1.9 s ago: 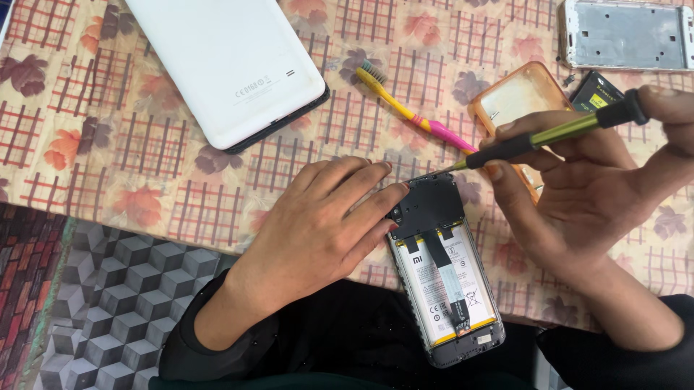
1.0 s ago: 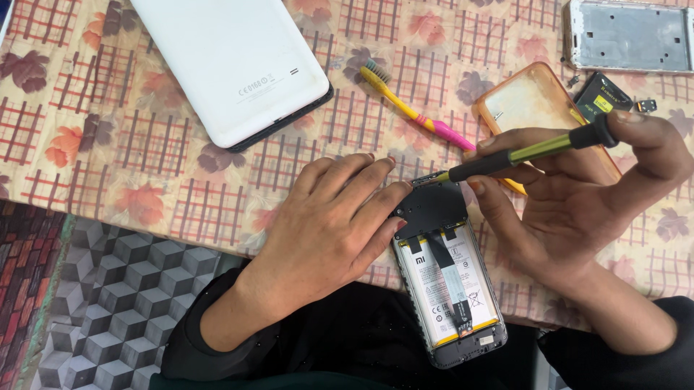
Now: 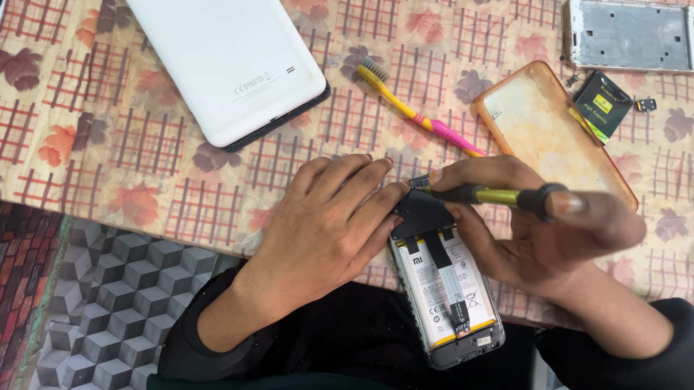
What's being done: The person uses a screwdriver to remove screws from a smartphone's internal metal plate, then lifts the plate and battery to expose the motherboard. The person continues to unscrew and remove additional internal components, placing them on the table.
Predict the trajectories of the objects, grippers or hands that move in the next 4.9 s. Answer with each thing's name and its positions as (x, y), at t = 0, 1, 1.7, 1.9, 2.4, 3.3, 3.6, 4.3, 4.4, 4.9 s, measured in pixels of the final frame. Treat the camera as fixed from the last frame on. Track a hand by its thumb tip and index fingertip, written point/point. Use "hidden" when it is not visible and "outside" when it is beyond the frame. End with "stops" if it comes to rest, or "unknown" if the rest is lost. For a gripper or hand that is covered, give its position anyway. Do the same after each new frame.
green and black screwdriver: (485, 196) (514, 170) (490, 157) (483, 178) (489, 171) (485, 177) (484, 181) (479, 222) (470, 213) (445, 218)
opened Mi smartphone with exposed battery: (445, 271) (457, 276) (459, 281) stops
left hand: (395, 225)/(397, 186) (403, 228)/(405, 188) (401, 230)/(405, 190) (402, 230)/(406, 192) (403, 231)/(410, 194) (402, 234)/(410, 195) (400, 235)/(408, 197) (403, 234)/(405, 195) stops
right hand: (456, 211)/(537, 182) (486, 188)/(573, 147) (463, 181)/(569, 124) (460, 193)/(561, 134) (466, 186)/(563, 141) (471, 194)/(558, 145) (467, 200)/(558, 148) (441, 221)/(493, 184) (421, 216)/(467, 194) (443, 217)/(481, 198)

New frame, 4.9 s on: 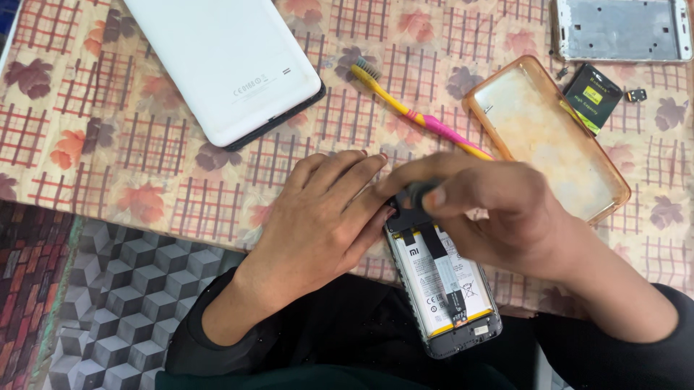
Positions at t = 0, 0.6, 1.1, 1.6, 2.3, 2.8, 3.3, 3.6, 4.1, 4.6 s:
green and black screwdriver: (419, 195) (452, 170) (457, 149) (461, 165) (506, 112) (509, 122) (514, 127) (516, 126) (516, 128) (509, 127)
left hand: (385, 218)/(386, 181) (388, 216)/(390, 181) (386, 217)/(392, 182) (387, 217)/(391, 183) (387, 218)/(392, 179) (392, 226)/(402, 181) (417, 240)/(406, 180) (422, 247)/(413, 176) (414, 233)/(411, 176) (411, 230)/(409, 176)
right hand: (420, 197)/(445, 173) (428, 188)/(506, 138) (435, 175)/(509, 115) (428, 181)/(512, 133) (469, 136)/(550, 66) (476, 149)/(586, 70) (487, 153)/(577, 78) (484, 152)/(595, 72) (487, 155)/(593, 77) (477, 150)/(585, 74)

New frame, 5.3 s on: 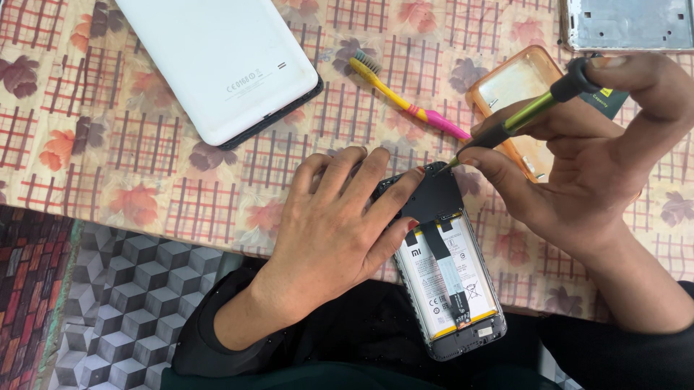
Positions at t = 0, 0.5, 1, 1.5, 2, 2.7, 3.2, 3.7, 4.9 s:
green and black screwdriver: (515, 122) (490, 152) (499, 170) (504, 129) (494, 172) (490, 165) (523, 134) (509, 144) (507, 135)
right hand: (482, 146)/(592, 70) (475, 164)/(560, 112) (446, 181)/(542, 141) (485, 154)/(571, 75) (455, 201)/(501, 135) (474, 188)/(525, 146) (469, 173)/(505, 118) (489, 158)/(567, 99) (496, 158)/(557, 105)

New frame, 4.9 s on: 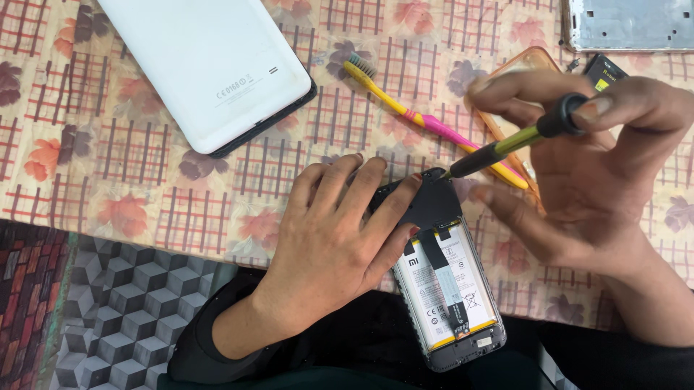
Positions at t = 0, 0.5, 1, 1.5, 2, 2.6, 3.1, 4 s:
green and black screwdriver: (507, 145) (507, 172) (510, 150) (525, 138) (504, 160) (517, 162) (497, 179) (489, 184)
left hand: (412, 230)/(408, 180) (410, 230)/(409, 178) (412, 229)/(411, 179) (409, 226)/(410, 178) (394, 226)/(403, 182) (359, 211)/(381, 189) (372, 206)/(384, 193) (378, 215)/(397, 196)
right hand: (496, 168)/(563, 118) (466, 198)/(571, 144) (474, 176)/(583, 107) (484, 164)/(628, 58) (465, 203)/(479, 137) (472, 199)/(616, 87) (467, 209)/(544, 112) (467, 217)/(547, 123)

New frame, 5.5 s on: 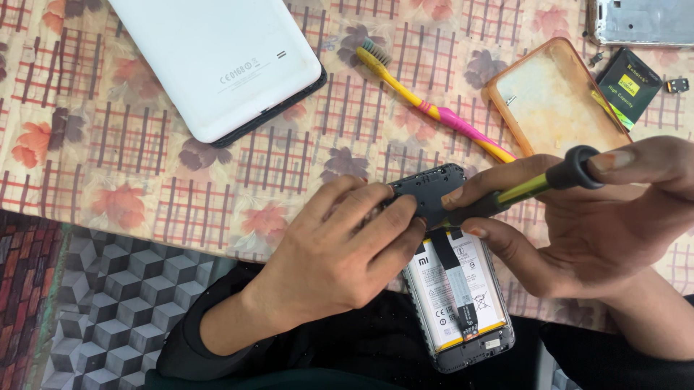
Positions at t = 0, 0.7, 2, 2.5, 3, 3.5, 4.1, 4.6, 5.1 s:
green and black screwdriver: (507, 196) (507, 195) (521, 198) (629, 81) (635, 49) (594, 86) (576, 155) (575, 175) (556, 229)
left hand: (408, 241)/(410, 226) (409, 243)/(399, 233) (399, 239)/(413, 211) (398, 240)/(413, 213) (397, 242)/(414, 213) (397, 241)/(414, 211) (414, 240)/(418, 188) (410, 235)/(412, 193) (408, 235)/(409, 196)
right hand: (490, 233)/(482, 196) (484, 230)/(486, 190) (543, 216)/(478, 185) (602, 89)/(608, 81) (587, 61)/(584, 54) (553, 124)/(552, 102) (504, 201)/(579, 117) (505, 211)/(651, 113) (513, 239)/(624, 198)

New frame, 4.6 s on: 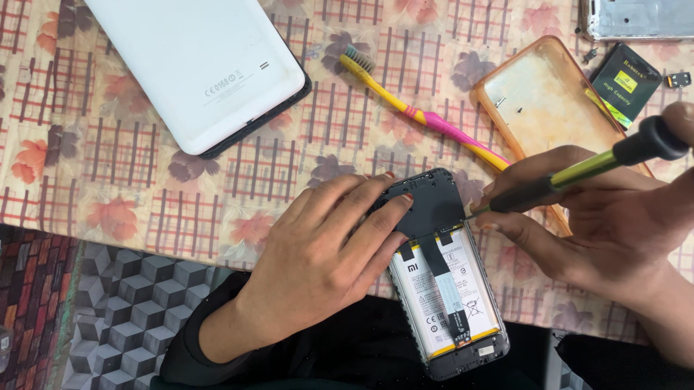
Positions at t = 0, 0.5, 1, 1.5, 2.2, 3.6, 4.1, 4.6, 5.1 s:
green and black screwdriver: (562, 180) (542, 236) (578, 156) (594, 150) (558, 188) (537, 232) (552, 218) (560, 218) (519, 276)
left hand: (399, 242)/(399, 200) (396, 242)/(396, 202) (417, 251)/(424, 181) (456, 227)/(463, 200) (477, 210)/(439, 202) (410, 258)/(422, 240) (432, 283)/(435, 230) (456, 298)/(439, 227) (458, 304)/(440, 225)
right hand: (496, 215)/(631, 117) (505, 244)/(603, 207) (540, 189)/outside (546, 178)/outside (505, 209)/(661, 138) (515, 251)/(579, 218) (568, 222)/(642, 198) (538, 232)/(668, 182) (525, 281)/(586, 291)

